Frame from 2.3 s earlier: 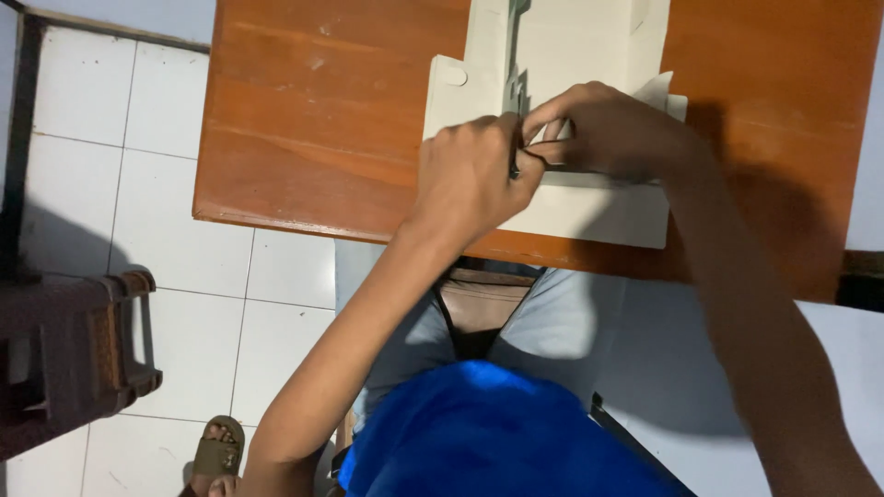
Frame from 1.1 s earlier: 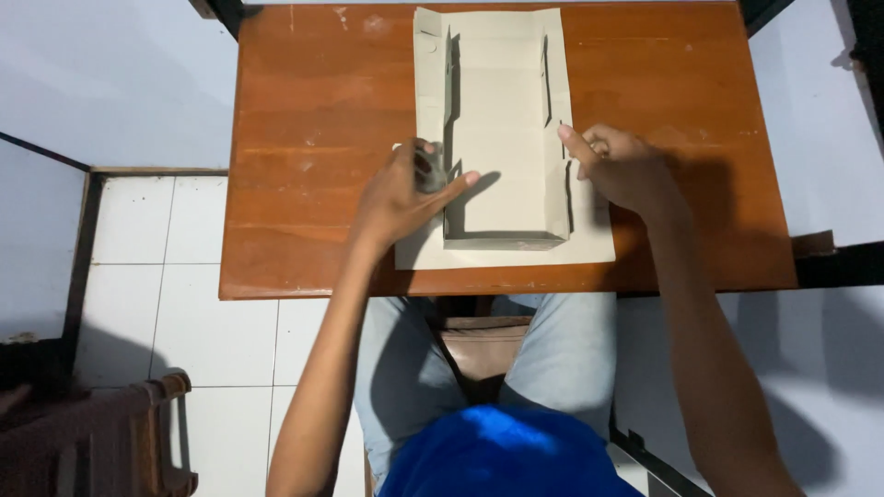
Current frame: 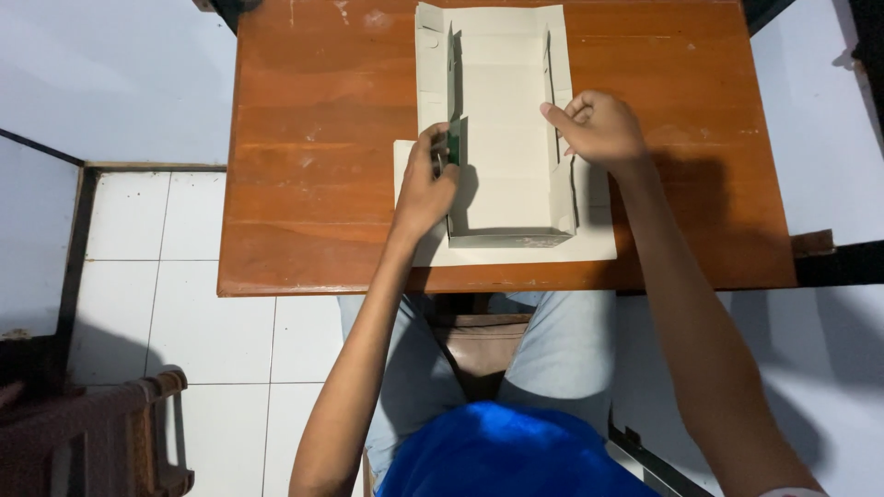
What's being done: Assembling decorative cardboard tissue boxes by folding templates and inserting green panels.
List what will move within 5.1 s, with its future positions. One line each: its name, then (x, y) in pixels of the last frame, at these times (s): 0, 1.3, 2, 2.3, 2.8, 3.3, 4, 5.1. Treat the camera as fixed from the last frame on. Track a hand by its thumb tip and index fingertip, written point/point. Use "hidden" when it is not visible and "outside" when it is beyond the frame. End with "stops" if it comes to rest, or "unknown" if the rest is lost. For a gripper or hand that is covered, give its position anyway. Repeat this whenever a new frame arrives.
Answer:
green and cream cardboard box with floral lid: (507, 134) (519, 153) stops
left hand: (451, 170)/(447, 123) (553, 202)/(553, 170) (568, 197)/(568, 152) (571, 200)/(570, 155) (559, 195)/(569, 155) (557, 195)/(566, 153) (558, 193)/(568, 149) (560, 188)/(565, 156)
right hand: (548, 113)/(562, 127) (549, 173)/(573, 135) (565, 167)/(583, 134) (580, 173)/(578, 181) (591, 177)/(585, 184) (597, 170)/(586, 174) (595, 168)/(584, 173) (580, 169)/(579, 181)

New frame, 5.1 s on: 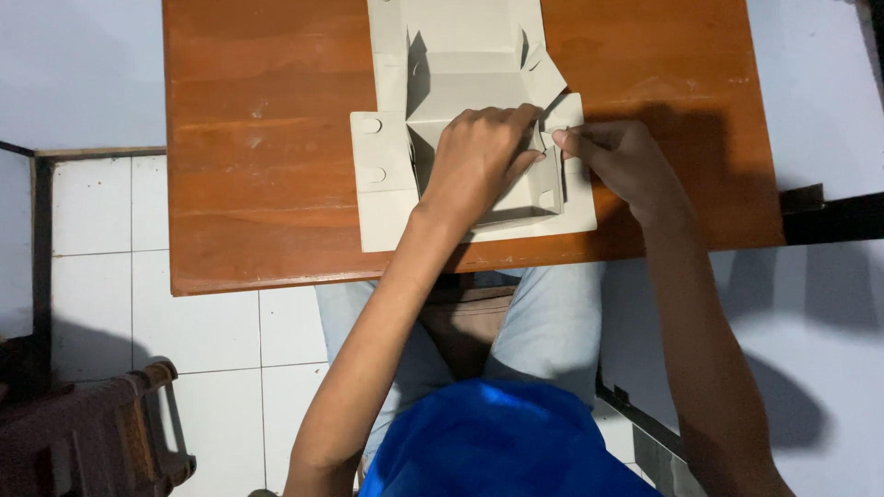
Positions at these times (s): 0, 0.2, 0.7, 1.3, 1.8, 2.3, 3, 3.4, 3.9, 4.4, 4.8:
green and cream cardboard box with floral lid: (483, 121) (482, 121) (483, 118) (487, 120) (488, 118) (494, 181) (497, 196) (497, 196) (497, 160) (488, 158) (492, 153)
left hand: (529, 158)/(532, 122) (528, 156)/(532, 119) (538, 157)/(535, 127) (539, 158)/(539, 130) (524, 140)/(545, 119) (509, 135)/(525, 93) (501, 126)/(501, 158) (506, 125)/(521, 143) (548, 120)/(546, 122) (423, 191)/(420, 213) (424, 189)/(428, 190)
right hand: (551, 135)/(551, 148) (552, 132)/(553, 141) (551, 127)/(567, 154) (557, 133)/(561, 148) (537, 145)/(566, 170) (539, 129)/(546, 131) (537, 153)/(550, 143) (529, 152)/(566, 153) (556, 138)/(568, 157) (515, 155)/(517, 161) (450, 173)/(451, 169)

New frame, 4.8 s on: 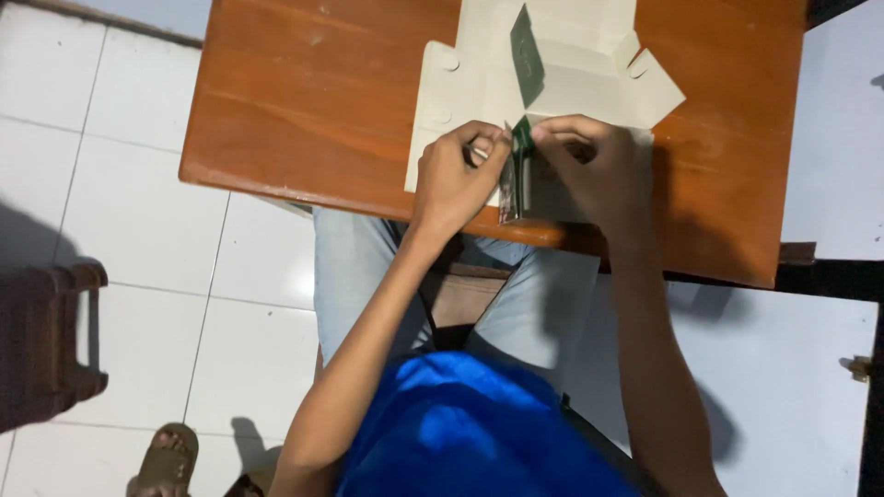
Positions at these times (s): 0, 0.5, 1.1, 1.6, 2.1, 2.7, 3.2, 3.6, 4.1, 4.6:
green and cream cardboard box with floral lid: (587, 121) (584, 124) (583, 127) (585, 129) (582, 130) (570, 153) (595, 161) (578, 161) (583, 168) (601, 160)
left hand: (507, 138)/(503, 142) (496, 144)/(509, 140) (508, 141)/(509, 144) (505, 141)/(510, 146) (512, 169)/(522, 158) (521, 218)/(523, 185) (582, 196)/(605, 167) (562, 222)/(567, 212) (553, 223)/(574, 214) (569, 216)/(583, 159)
right hand: (536, 130)/(534, 127) (539, 129)/(536, 131) (542, 132)/(537, 140) (538, 136)/(535, 135) (537, 154)/(539, 142) (540, 228)/(546, 204) (595, 208)/(599, 185) (562, 233)/(569, 221) (560, 237)/(573, 235) (551, 226)/(563, 234)

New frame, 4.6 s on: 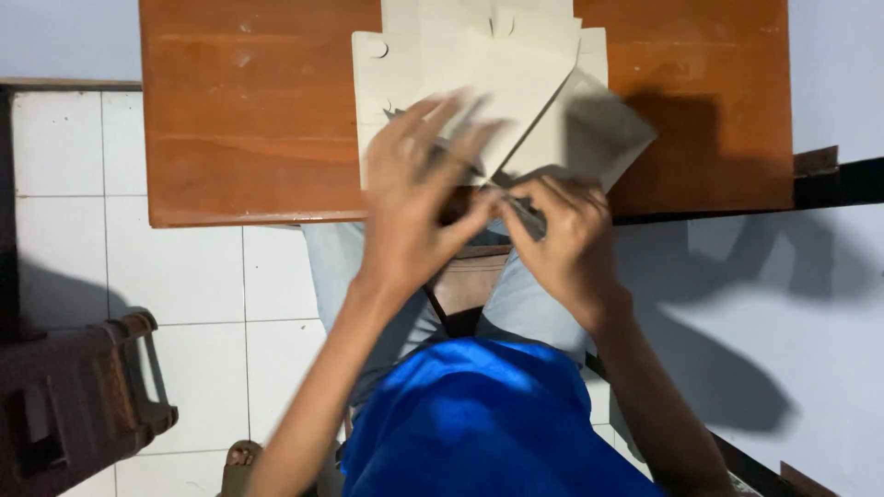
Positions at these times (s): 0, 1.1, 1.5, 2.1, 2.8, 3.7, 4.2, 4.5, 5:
green and cream cardboard box with floral lid: (528, 117) (532, 95) (529, 111) (521, 101) (491, 115) (496, 115) (503, 104) (513, 102) (513, 96)
left hand: (504, 185)/(498, 123) (421, 73)/outside (459, 93)/(453, 1) (457, 80)/outside (562, 115)/(556, 76) (583, 108)/(568, 91) (585, 98)/(582, 74) (606, 146)/(607, 78) (632, 155)/(616, 70)
right hand: (501, 197)/(514, 203) (616, 65)/outside (629, 63)/(605, 19) (611, 66)/(638, 17) (596, 116)/(602, 56) (625, 93)/(610, 74) (604, 122)/(616, 68) (599, 143)/(630, 83) (592, 133)/(617, 81)

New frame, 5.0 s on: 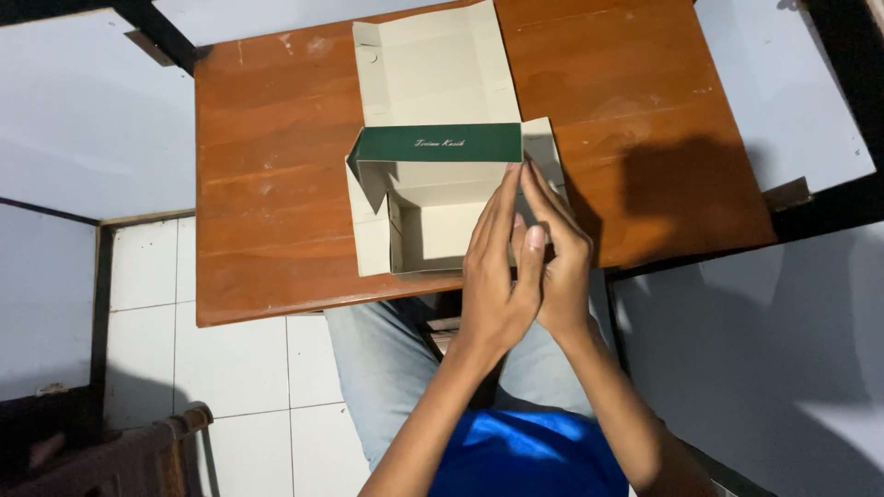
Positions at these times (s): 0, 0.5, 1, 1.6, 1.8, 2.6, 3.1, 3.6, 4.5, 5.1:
green and cream cardboard box with floral lid: (445, 196) (450, 196) (479, 184) (450, 192) (461, 192) (469, 194) (464, 187) (474, 183) (487, 184) (491, 169)
left hand: (538, 229)/(517, 166) (532, 237)/(504, 171) (388, 240)/(361, 219) (392, 210)/(388, 199) (405, 214)/(401, 201) (421, 219)/(411, 206) (414, 220)/(362, 182) (403, 192)/(377, 159) (417, 198)/(401, 171) (420, 201)/(413, 168)
right hand: (520, 212)/(529, 171) (525, 178)/(542, 156) (534, 144)/(550, 127) (449, 213)/(454, 193) (453, 201)/(466, 212) (457, 205)/(463, 203) (424, 203)/(432, 195) (432, 185)/(432, 173) (539, 187)/(569, 190) (528, 158)/(558, 179)

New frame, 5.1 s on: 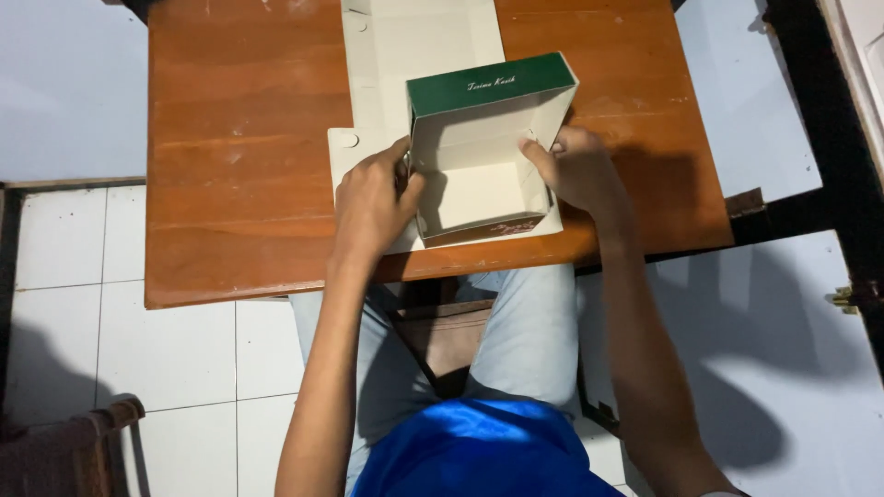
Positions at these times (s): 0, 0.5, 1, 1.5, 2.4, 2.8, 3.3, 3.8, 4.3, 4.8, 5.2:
green and cream cardboard box with floral lid: (488, 155) (478, 144) (481, 154) (478, 180) (473, 194) (471, 189) outside outside outside outside outside
left hand: (415, 181)/(407, 146) (404, 151)/(401, 163) (402, 160)/(404, 152) (391, 183)/(413, 132) (424, 222)/(429, 175) (436, 230)/(408, 166) (342, 7)/outside outside outside outside outside
right hand: (523, 147)/(550, 171) (523, 150)/(546, 164) (530, 137)/(545, 170) (528, 176)/(526, 167) (524, 227)/(527, 184) (521, 225)/(531, 176) (618, 201)/(629, 167) (608, 213)/(607, 192) (606, 225)/(608, 201) (609, 223)/(612, 194) (613, 214)/(617, 182)

